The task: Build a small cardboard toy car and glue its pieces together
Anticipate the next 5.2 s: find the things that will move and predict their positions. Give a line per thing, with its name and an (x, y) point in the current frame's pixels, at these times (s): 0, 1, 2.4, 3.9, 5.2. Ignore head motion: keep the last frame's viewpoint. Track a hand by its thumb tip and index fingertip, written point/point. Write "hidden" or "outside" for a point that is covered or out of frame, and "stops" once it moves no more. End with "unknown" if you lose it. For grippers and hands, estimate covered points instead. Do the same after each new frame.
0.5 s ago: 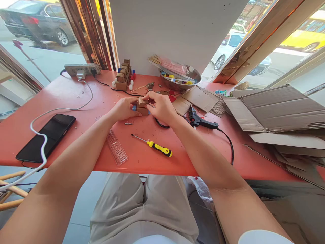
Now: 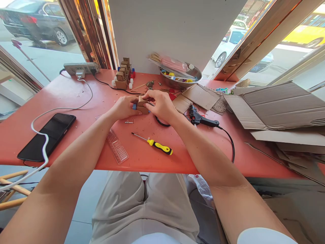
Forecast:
cardboard toy car with blue wheels: (142, 105) (142, 105) (142, 105) (143, 97) (139, 103)
left hand: (140, 113)/(141, 106) (140, 113)/(141, 106) (141, 114)/(141, 106) (142, 106)/(137, 98) (140, 112)/(141, 96)
right hand: (143, 105)/(139, 102) (143, 105)/(140, 102) (142, 103)/(136, 99) (136, 106)/(141, 95) (147, 108)/(146, 103)

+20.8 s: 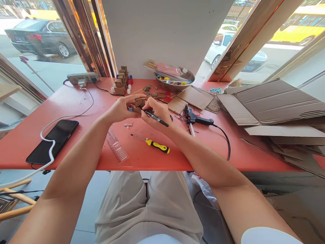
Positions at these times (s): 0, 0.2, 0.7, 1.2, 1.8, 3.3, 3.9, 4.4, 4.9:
black marker pen: (154, 117) (156, 116) (156, 116) (156, 115) (160, 109) (151, 114) (145, 115) stops
left hand: (143, 117)/(147, 98) (143, 117)/(147, 97) (144, 117)/(147, 97) (143, 117)/(146, 97) (138, 117)/(142, 94) (137, 116)/(135, 104) (129, 112)/(129, 108) stops
right hand: (142, 112)/(144, 112) (143, 111)/(145, 111) (140, 111)/(145, 112) (143, 110)/(146, 112) (147, 101)/(149, 102) (146, 114)/(144, 109) (144, 112)/(140, 108) (147, 114)/(140, 109) (148, 114)/(140, 110)

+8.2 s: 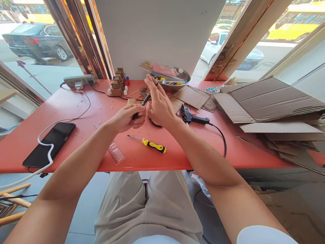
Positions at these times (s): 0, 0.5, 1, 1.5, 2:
cardboard toy car with blue wheels: (132, 103) (132, 103) (132, 103) (130, 108) (106, 89)
black marker pen: (144, 102) (173, 86) (176, 83) (170, 87) (151, 106)
left hand: (154, 105)/(137, 114) (162, 122)/(136, 128) (112, 101)/(101, 87) (132, 114)/(131, 105) (111, 96)/(102, 91)
right hand: (147, 101)/(135, 82) (161, 82)/(169, 72) (165, 81)/(169, 71) (158, 85)/(164, 76) (142, 103)/(145, 95)

